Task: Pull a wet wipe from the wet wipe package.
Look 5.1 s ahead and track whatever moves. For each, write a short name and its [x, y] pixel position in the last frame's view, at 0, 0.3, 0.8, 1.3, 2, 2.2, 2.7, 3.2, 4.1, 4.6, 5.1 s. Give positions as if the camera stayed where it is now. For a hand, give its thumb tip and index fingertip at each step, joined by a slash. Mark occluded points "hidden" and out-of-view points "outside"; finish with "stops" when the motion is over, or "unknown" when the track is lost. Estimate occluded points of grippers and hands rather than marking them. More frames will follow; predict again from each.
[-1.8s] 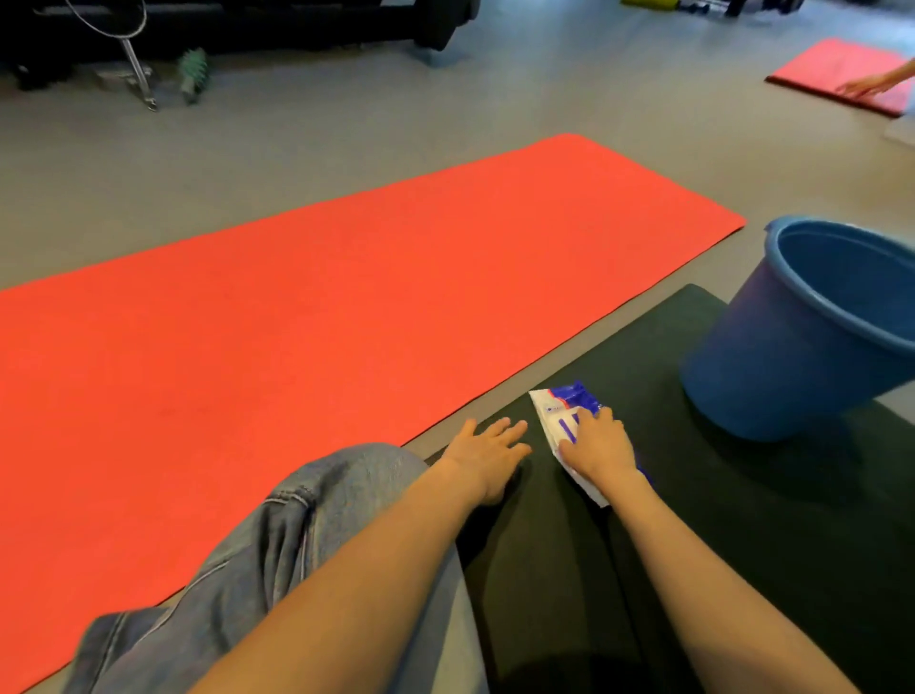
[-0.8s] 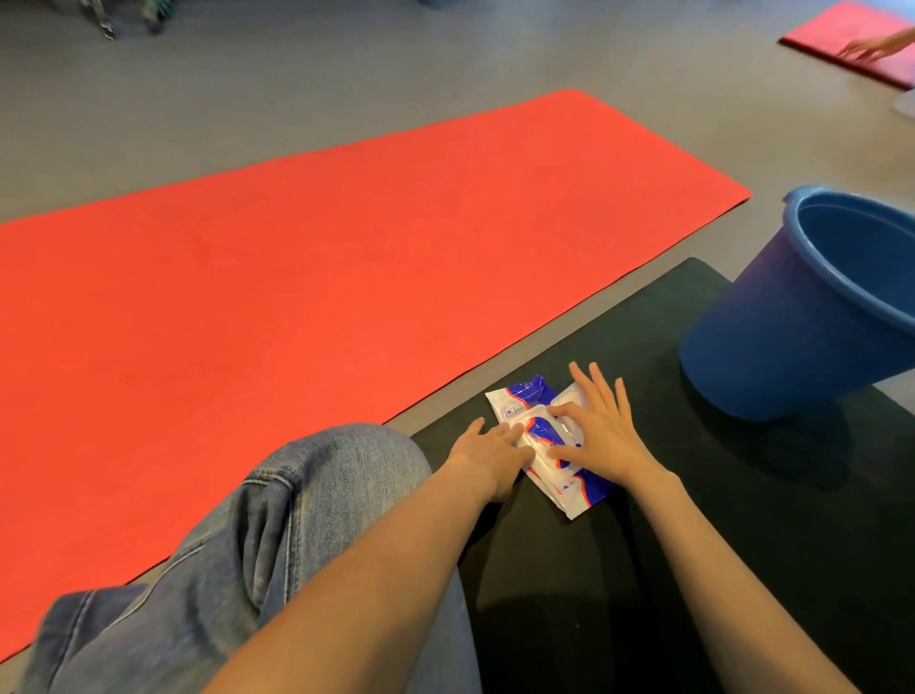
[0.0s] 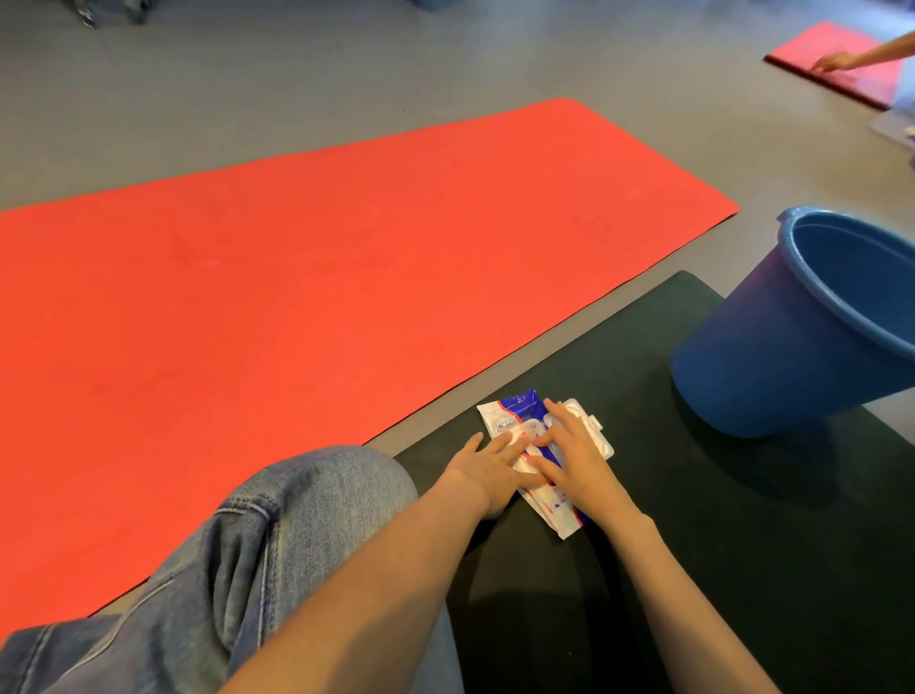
left hand: [500, 497]/[547, 469] [495, 495]/[545, 465] [493, 494]/[542, 468] [496, 496]/[541, 467] [499, 493]/[529, 438] [501, 489]/[532, 445] [502, 487]/[531, 442] [519, 453]/[528, 449] [519, 444]/[517, 439] [522, 435]/[522, 449] [522, 436]/[518, 449]
right hand: [526, 452]/[529, 439] [533, 435]/[532, 442] [535, 442]/[535, 449] [530, 436]/[536, 439] [546, 441]/[548, 445] [549, 442]/[550, 442] [545, 437]/[551, 441] [550, 442]/[551, 450] [559, 444]/[557, 450] [552, 450]/[552, 456] [545, 454]/[544, 457]

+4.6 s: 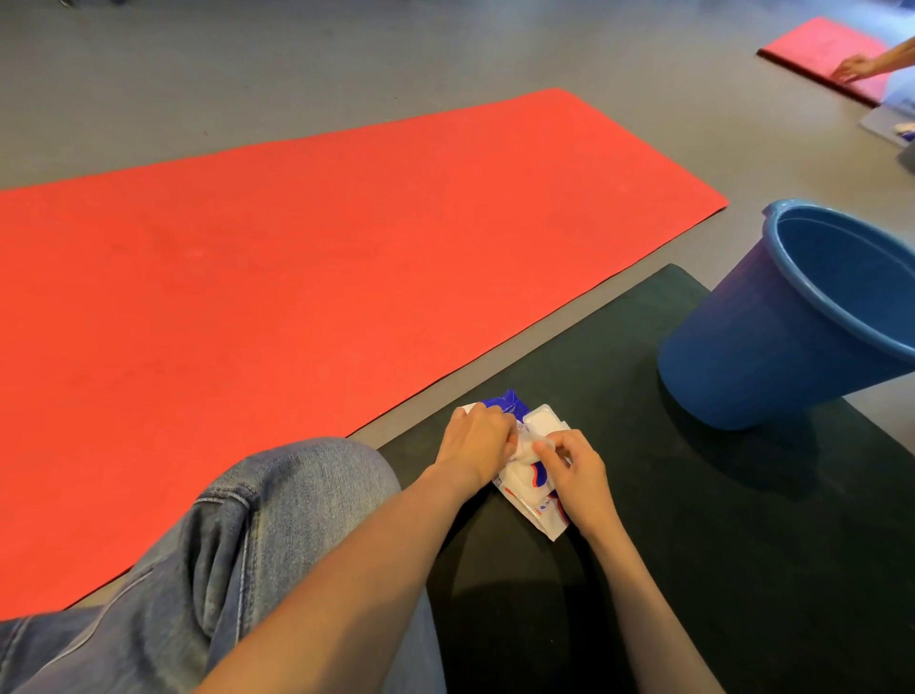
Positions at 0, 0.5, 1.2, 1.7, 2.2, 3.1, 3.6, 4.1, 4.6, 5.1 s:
white wet wipe: [525, 448] [522, 450] [535, 452] [531, 454] [530, 453] [546, 454] [553, 451] [545, 461] [554, 462] [557, 464]
left hand: [507, 428]/[508, 441] [508, 429]/[503, 441] [514, 470]/[526, 452] [518, 473]/[525, 452] [506, 475]/[525, 440] [510, 478]/[532, 445] [496, 480]/[524, 451] [502, 489]/[533, 457] [496, 490]/[527, 459] [493, 492]/[523, 461]
right hand: [537, 442]/[538, 449] [530, 446]/[530, 449] [545, 445]/[537, 435] [540, 451]/[541, 446] [531, 446]/[529, 444] [532, 448]/[546, 437] [571, 437]/[569, 436] [563, 449]/[558, 451] [586, 445]/[581, 442] [591, 443]/[586, 439]

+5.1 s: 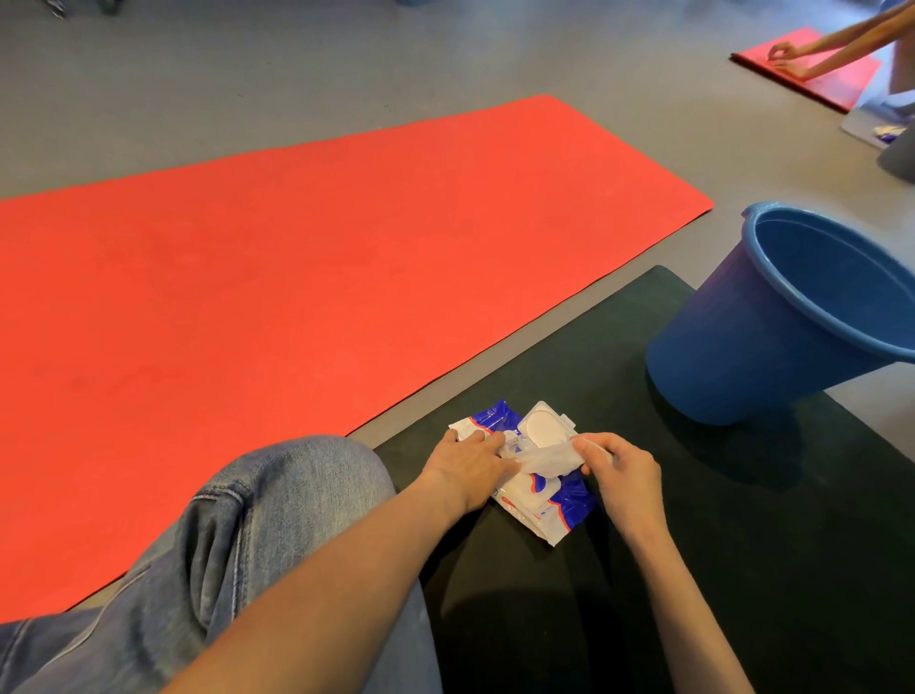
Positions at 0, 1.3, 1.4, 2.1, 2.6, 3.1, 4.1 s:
blue and white wet wipe package: [525, 472] [529, 479] [525, 484] [499, 491] [505, 491] [529, 487] [453, 455]
white wet wipe: [548, 459] [584, 444] [571, 452] [518, 459] [528, 457] [541, 401] [60, 327]
left hand: [486, 488]/[515, 457] [512, 484]/[527, 455] [509, 460]/[518, 416] [474, 460]/[478, 428] [459, 491]/[483, 473] [472, 518]/[530, 483] outside/[20, 401]
right hand: [580, 438]/[575, 435] [588, 440]/[594, 437] [571, 446]/[570, 437] [522, 466]/[507, 465] [525, 465]/[529, 427] [551, 407]/[559, 400] [96, 330]/[83, 316]

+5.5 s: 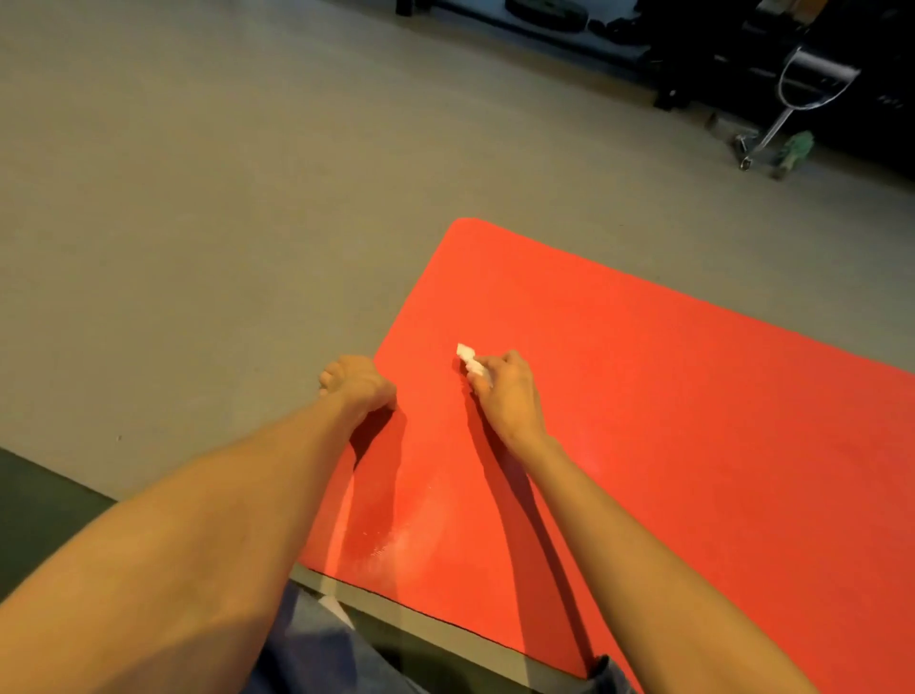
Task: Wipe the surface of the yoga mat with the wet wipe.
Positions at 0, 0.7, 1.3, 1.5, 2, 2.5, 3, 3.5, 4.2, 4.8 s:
white wet wipe: [472, 361] [488, 440] [489, 393] [453, 473] [478, 502] [456, 444] [441, 408] [475, 353] [474, 309] [532, 255]
left hand: [399, 410]/[358, 384] [450, 412]/[440, 364] [436, 392]/[441, 369] [434, 392]/[438, 370] [429, 390]/[440, 364] [430, 392]/[439, 366] [428, 393]/[434, 370] [429, 390]/[434, 368] [440, 355]/[439, 334] [457, 306]/[455, 278]
right hand: [473, 372]/[473, 359] [488, 450]/[493, 451] [490, 393]/[509, 402] [462, 475]/[478, 480] [488, 506]/[489, 506] [457, 442]/[473, 446] [443, 418]/[453, 420] [475, 353]/[491, 370] [475, 309]/[486, 321] [535, 249]/[540, 263]

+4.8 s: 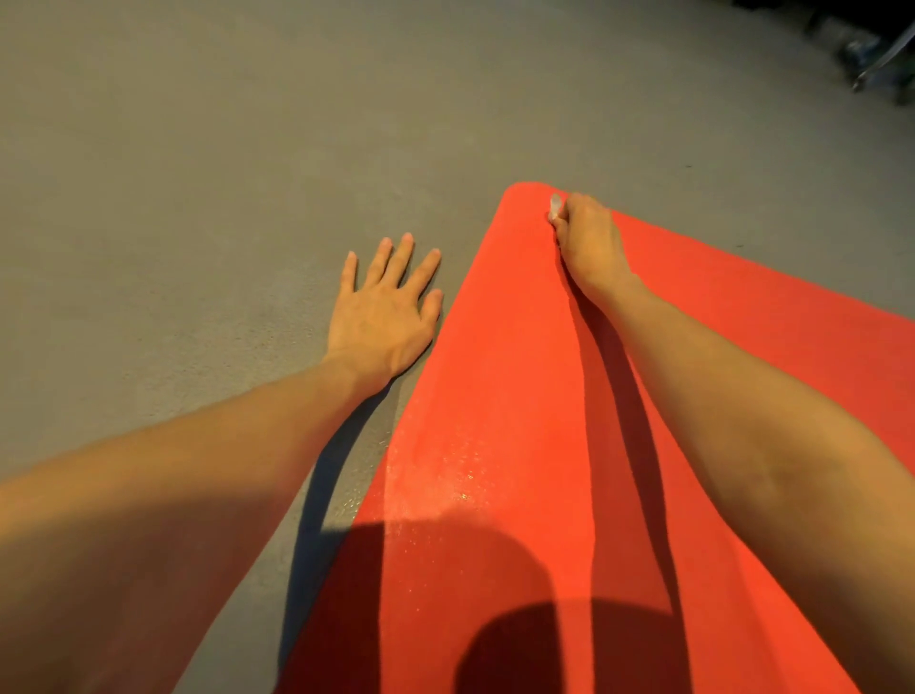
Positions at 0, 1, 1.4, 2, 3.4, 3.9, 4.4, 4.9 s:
white wet wipe: [555, 209] [500, 221] [659, 218] [739, 241] [510, 293] [595, 262] [602, 318] [608, 306]
left hand: [433, 288]/[434, 244] [479, 300]/[478, 260] [489, 305]/[472, 296] [487, 295]/[476, 284] [460, 292]/[476, 261] [460, 286]/[480, 260] [462, 284]/[481, 256] [461, 285]/[479, 251]
right hand: [559, 200]/[565, 222] [513, 223]/[518, 232] [680, 215]/[677, 229] [755, 242]/[752, 260] [519, 304]/[527, 315] [601, 264]/[606, 284] [592, 314]/[600, 320] [604, 306]/[615, 319]

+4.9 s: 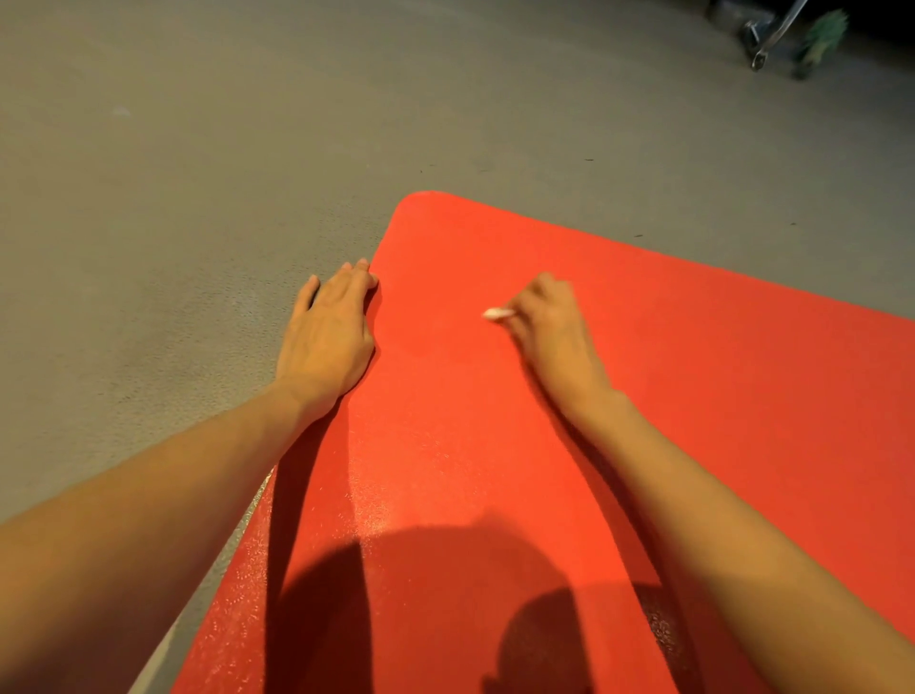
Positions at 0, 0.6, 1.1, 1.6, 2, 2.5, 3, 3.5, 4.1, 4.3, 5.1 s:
white wet wipe: [499, 313] [545, 301] [578, 300] [543, 256] [567, 234] [718, 272] [649, 288] [654, 302] [584, 369] [660, 336] [599, 407]
left hand: [350, 308]/[367, 270] [402, 317]/[399, 281] [480, 375]/[461, 332] [481, 375]/[463, 331] [480, 375]/[461, 332] [481, 373]/[465, 329] [484, 368]/[464, 330] [486, 366]/[467, 329] [479, 364]/[468, 322] [481, 365]/[469, 322] [420, 454]/[423, 407]
right hand: [494, 315]/[509, 326] [547, 302]/[554, 310] [588, 304]/[595, 313] [554, 258]/[561, 262] [581, 233]/[581, 242] [727, 268]/[729, 279] [651, 288]/[664, 302] [654, 303]/[672, 314] [584, 374]/[604, 387] [661, 334]/[675, 353] [609, 405]/[615, 416]

